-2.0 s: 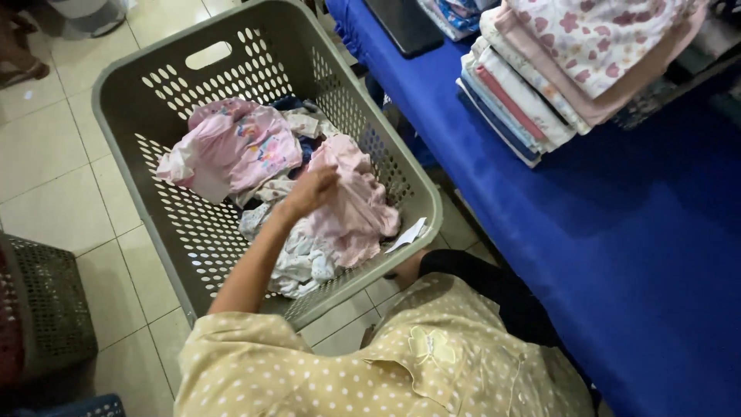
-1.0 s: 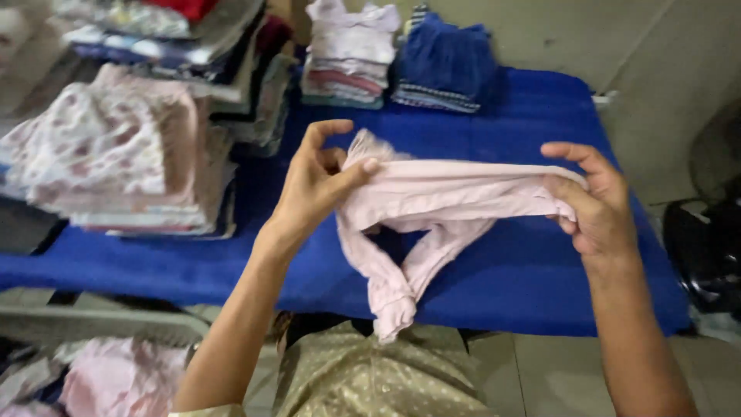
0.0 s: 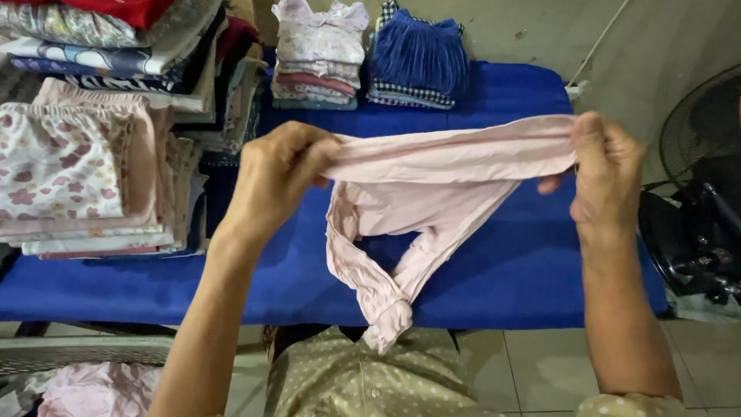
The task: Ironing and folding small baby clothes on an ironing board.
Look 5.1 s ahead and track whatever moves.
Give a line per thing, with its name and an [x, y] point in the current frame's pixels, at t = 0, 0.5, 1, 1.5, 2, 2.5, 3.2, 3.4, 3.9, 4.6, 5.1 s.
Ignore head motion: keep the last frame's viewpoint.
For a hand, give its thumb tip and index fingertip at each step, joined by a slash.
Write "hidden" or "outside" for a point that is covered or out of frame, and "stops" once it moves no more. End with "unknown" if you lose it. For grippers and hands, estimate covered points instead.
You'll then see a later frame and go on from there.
pale pink long-sleeved baby shirt: [428, 185] [449, 84] [412, 159] [449, 216] [451, 203] [449, 205] [466, 212] [446, 204] [426, 172] [423, 160] [413, 164]
left hand: [332, 148]/[334, 147] outside [408, 189]/[419, 176] [539, 347]/[548, 344] [420, 240]/[437, 232] [340, 153]/[330, 160] [472, 182]/[468, 182] [438, 157]/[443, 154] [387, 112]/[395, 103] [444, 76]/[447, 75] [425, 101]/[429, 92]
right hand: [586, 115]/[560, 140] outside [458, 217]/[441, 209] [447, 206]/[430, 204] [464, 197]/[450, 186] [543, 202]/[522, 178] [471, 90]/[456, 92] [462, 122]/[452, 112] [466, 118]/[467, 108] [470, 75]/[459, 59] [437, 73]/[435, 71]

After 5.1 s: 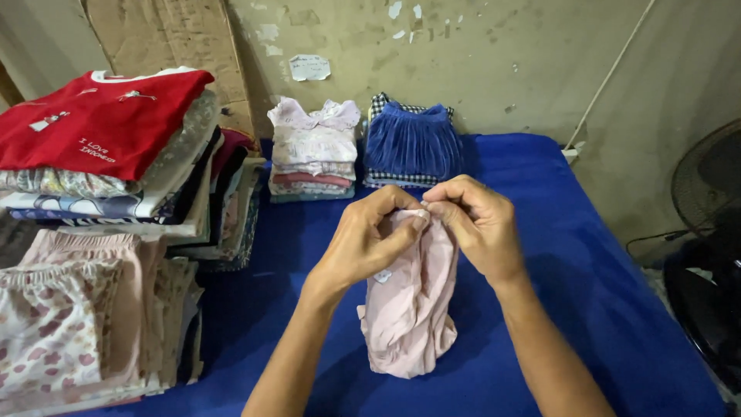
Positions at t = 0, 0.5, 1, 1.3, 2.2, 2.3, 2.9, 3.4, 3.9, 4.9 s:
pale pink long-sleeved baby shirt: [411, 295] [408, 296] [405, 292] [405, 292] [424, 281] [434, 285] [452, 286] [447, 285] [454, 291] [445, 295]
left hand: [418, 225]/[421, 216] [415, 215]/[418, 204] [411, 211]/[413, 204] [410, 206]/[414, 195] [403, 206]/[410, 206] [409, 210]/[415, 217] [444, 232]/[450, 213] [411, 197]/[422, 202] [428, 216]/[431, 213] [426, 218]/[423, 201]
right hand: [427, 200]/[426, 197] [429, 205]/[421, 191] [427, 202]/[419, 187] [427, 200]/[424, 181] [444, 201]/[437, 209] [460, 201]/[450, 218] [456, 181]/[456, 165] [461, 194]/[460, 194] [464, 206]/[465, 203] [434, 211]/[432, 203]

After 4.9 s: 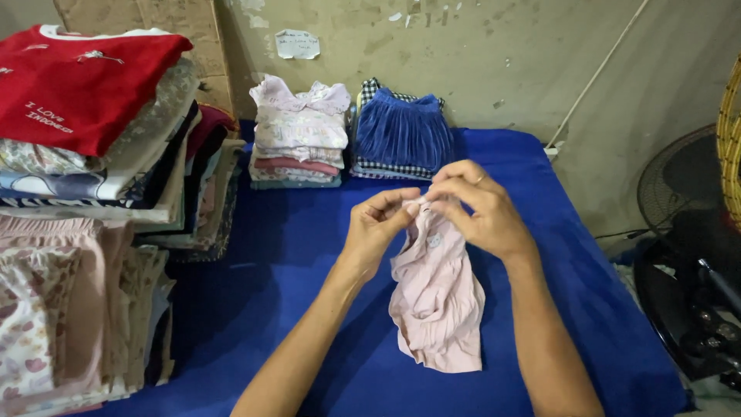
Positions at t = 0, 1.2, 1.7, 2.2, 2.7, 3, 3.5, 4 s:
left hand: [420, 210]/[417, 192] [413, 201]/[410, 189] [405, 197]/[408, 188] [419, 207]/[417, 192] [410, 204]/[408, 193] [410, 206]/[410, 194] [408, 208]/[407, 194] [396, 190]/[399, 183]
right hand: [430, 203]/[429, 195] [422, 212]/[425, 207] [418, 203]/[420, 197] [419, 202]/[421, 199] [418, 195]/[413, 197] [420, 201]/[421, 206] [413, 207]/[414, 196] [429, 189]/[430, 182]

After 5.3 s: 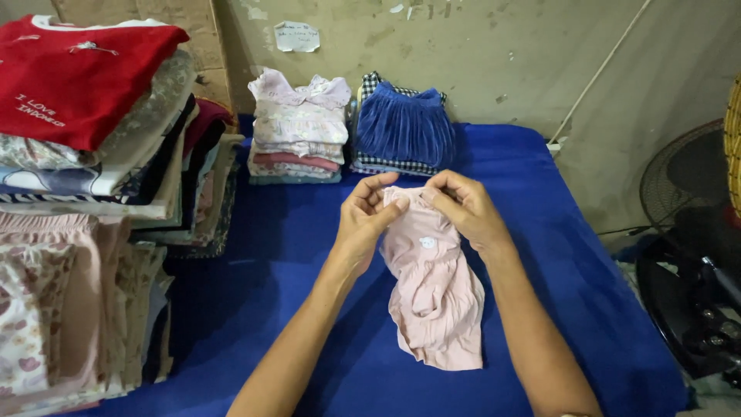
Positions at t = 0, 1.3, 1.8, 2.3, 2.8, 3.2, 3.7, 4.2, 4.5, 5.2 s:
left hand: [404, 201]/[394, 179] [401, 196]/[396, 198] [399, 200]/[392, 202] [398, 197]/[393, 196] [414, 213]/[401, 195] [412, 208]/[399, 193] [409, 208]/[399, 195] [397, 200]/[394, 198] [396, 201]/[393, 195] [406, 203]/[387, 175]
right hand: [427, 194]/[424, 194] [424, 200]/[421, 197] [421, 192]/[420, 194] [415, 203]/[417, 198] [421, 204]/[428, 206] [419, 201]/[425, 203] [420, 199]/[423, 204] [416, 212]/[420, 206] [416, 220]/[415, 215] [456, 300]/[461, 286]

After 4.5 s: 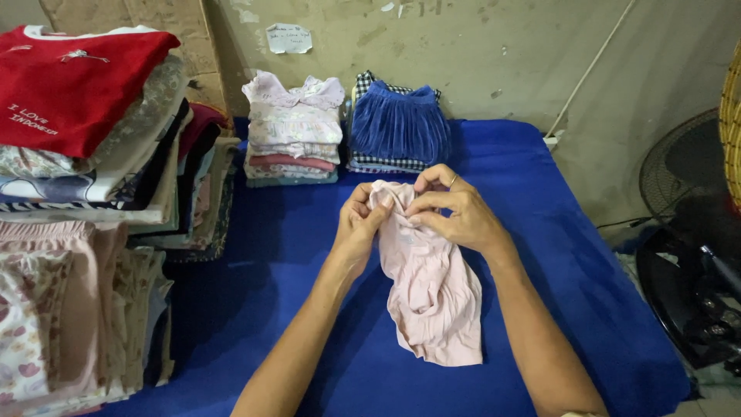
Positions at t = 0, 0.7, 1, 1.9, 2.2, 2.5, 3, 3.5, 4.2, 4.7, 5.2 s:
pale pink long-sleeved baby shirt: [431, 278] [422, 267] [476, 233] [440, 245] [429, 261] [426, 261] [428, 242] [430, 244] [397, 267] [435, 268] [421, 265]
left hand: [390, 198]/[387, 193] [400, 200]/[380, 173] [392, 197]/[361, 153] [449, 293]/[483, 273] [407, 270]/[428, 241] [408, 259]/[386, 213] [402, 257]/[375, 209] [399, 263]/[391, 248] [349, 246]/[350, 226] [405, 227]/[412, 202] [380, 220]/[386, 194]
right hand: [410, 217]/[408, 212] [454, 296]/[458, 282] [563, 221]/[558, 212] [417, 249]/[405, 229] [424, 227]/[416, 206] [425, 221]/[416, 220] [405, 243]/[396, 232] [412, 247]/[405, 247] [428, 295]/[418, 250] [400, 204]/[402, 172] [399, 230]/[396, 193]

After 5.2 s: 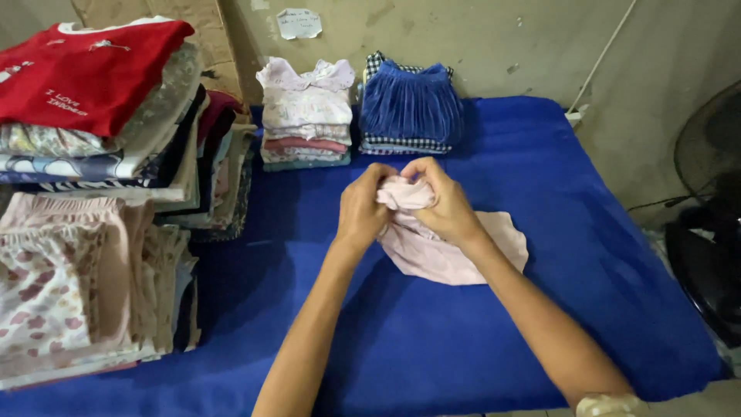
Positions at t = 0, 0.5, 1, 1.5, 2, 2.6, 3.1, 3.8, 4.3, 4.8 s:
pale pink long-sleeved baby shirt: [431, 241] [430, 238] [431, 237] [435, 232] [448, 205] [445, 223] [452, 192] [483, 217] [453, 232] [435, 236]
left hand: [390, 198]/[395, 172] [397, 207]/[390, 179] [403, 221]/[406, 166] [399, 182]/[397, 148] [358, 171]/[358, 161] [373, 208]/[371, 208] [307, 164]/[314, 167] [433, 244]/[429, 199] [435, 248]/[424, 202] [418, 217]/[417, 192]
right hand: [408, 207]/[404, 170] [414, 195]/[414, 171] [421, 181]/[417, 176] [446, 162]/[444, 165] [682, 144]/[696, 137] [490, 235]/[488, 221] [596, 171]/[595, 175] [412, 242]/[409, 174] [439, 190]/[432, 162] [428, 206]/[413, 172]

